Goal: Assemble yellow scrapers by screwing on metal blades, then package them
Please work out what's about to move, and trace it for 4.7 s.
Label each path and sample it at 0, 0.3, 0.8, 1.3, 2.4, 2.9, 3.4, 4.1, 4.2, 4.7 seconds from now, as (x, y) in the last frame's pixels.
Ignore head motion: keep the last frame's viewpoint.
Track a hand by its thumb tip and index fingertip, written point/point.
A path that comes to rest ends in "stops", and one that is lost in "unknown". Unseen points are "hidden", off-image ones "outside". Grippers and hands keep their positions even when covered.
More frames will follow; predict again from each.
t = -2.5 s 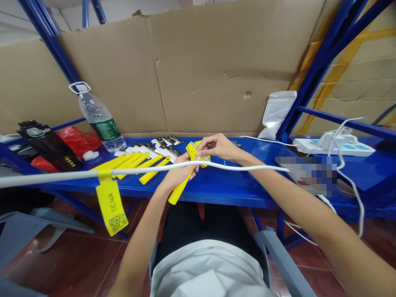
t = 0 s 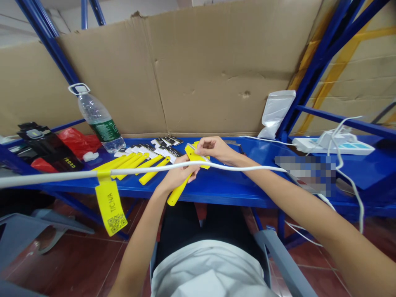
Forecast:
yellow scraper with metal blade: (187, 173) (188, 173) (189, 171) (186, 164) (188, 165) (188, 168) stops
left hand: (206, 163)/(196, 168) (205, 161)/(197, 166) (204, 158)/(199, 165) (194, 151)/(191, 155) (198, 154)/(195, 156) (201, 154)/(194, 159) (202, 157)/(196, 160) (201, 155)/(195, 159) stops
right hand: (193, 153)/(199, 153) (193, 155)/(195, 155) (194, 152)/(201, 153) (209, 146)/(209, 145) (224, 164)/(225, 162) (209, 147)/(211, 145) (199, 162)/(200, 159) (197, 160)/(198, 157) (197, 160)/(198, 157) (197, 158)/(199, 153)

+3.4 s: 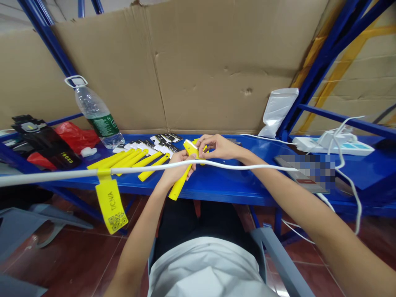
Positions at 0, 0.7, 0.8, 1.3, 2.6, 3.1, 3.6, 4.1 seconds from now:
left hand: (203, 154)/(196, 157) (202, 152)/(195, 156) (201, 152)/(195, 156) (200, 151)/(192, 155) (193, 147)/(188, 153) (198, 149)/(191, 155) (202, 157)/(197, 162) (202, 161)/(197, 168)
right hand: (199, 159)/(200, 157) (197, 158)/(198, 154) (197, 157)/(198, 154) (197, 155)/(199, 150) (223, 167)/(224, 161) (209, 141)/(213, 141) (197, 146)/(201, 146) (192, 153)/(196, 152)

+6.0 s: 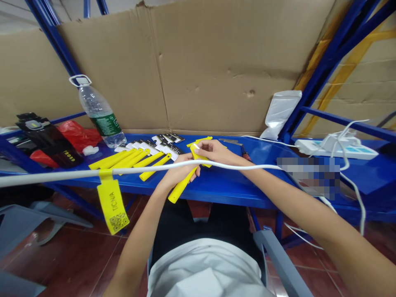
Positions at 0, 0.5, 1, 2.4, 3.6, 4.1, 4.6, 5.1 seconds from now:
yellow scraper with metal blade: (191, 172) (190, 170) (191, 164) (184, 154) (177, 153) (178, 153) (184, 154) (185, 154)
left hand: (203, 162)/(200, 165) (205, 157)/(198, 162) (202, 158)/(195, 155) (184, 145)/(180, 138) (177, 144)/(172, 137) (179, 144)/(174, 135) (187, 143)/(182, 133) (188, 144)/(184, 136)
right hand: (192, 150)/(197, 154) (193, 150)/(197, 154) (197, 149)/(203, 152) (212, 123)/(213, 135) (223, 153)/(219, 151) (230, 160)/(228, 158) (232, 161)/(230, 157) (225, 146)/(226, 143)

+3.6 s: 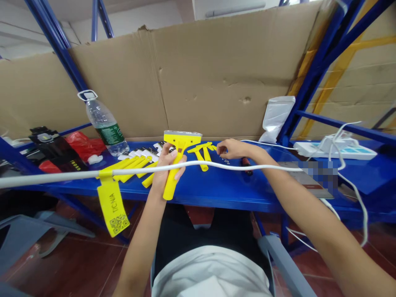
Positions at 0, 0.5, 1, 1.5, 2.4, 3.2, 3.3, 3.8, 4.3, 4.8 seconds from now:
yellow scraper with metal blade: (178, 159) (178, 159) (184, 160) (185, 160) (186, 161) stops
left hand: (177, 152)/(173, 145) (179, 151)/(174, 143) (186, 150)/(182, 140) (188, 150)/(184, 143) (190, 151)/(186, 144) stops
right hand: (223, 158)/(219, 156) (230, 164)/(228, 162) (232, 165)/(230, 162) (224, 151)/(225, 148) (203, 144)/(204, 146) (199, 150)/(203, 150) stops

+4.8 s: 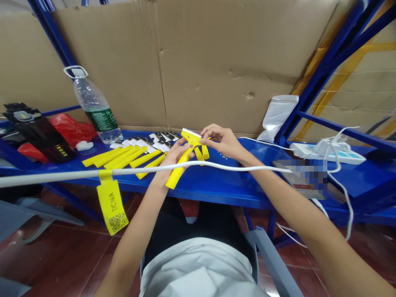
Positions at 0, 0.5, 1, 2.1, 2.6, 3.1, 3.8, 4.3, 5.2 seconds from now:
left hand: (191, 144)/(188, 136) (191, 145)/(189, 136) (190, 145)/(187, 136) (191, 144)/(187, 134) (189, 144)/(186, 134) (181, 140)/(176, 126) (181, 141)/(179, 129) (186, 142)/(183, 134) (193, 146)/(188, 138)
right hand: (200, 141)/(205, 142) (198, 142)/(205, 143) (197, 144)/(203, 139) (199, 144)/(203, 138) (201, 139)/(204, 135) (229, 154)/(227, 153) (228, 157)/(229, 158) (226, 147)/(225, 146) (214, 128)/(213, 130)

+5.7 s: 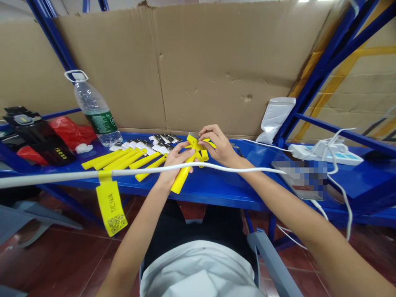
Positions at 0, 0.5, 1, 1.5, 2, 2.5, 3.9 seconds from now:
yellow scraper with metal blade: (189, 162) (189, 164) (189, 165) (189, 165) (188, 164) (189, 164) (176, 153)
red and black screwdriver: (238, 152) (238, 152) (238, 152) (238, 152) hidden hidden (234, 125)
left hand: (198, 150)/(191, 144) (200, 152)/(193, 145) (200, 152)/(194, 145) (200, 152)/(194, 146) (200, 153)/(195, 146) (198, 152)/(194, 145) (176, 143)/(173, 131)
right hand: (201, 142)/(200, 142) (199, 144)/(198, 146) (197, 146)/(199, 143) (197, 146)/(199, 144) (197, 147)/(201, 140) (197, 144)/(202, 140) (231, 129)/(235, 128)

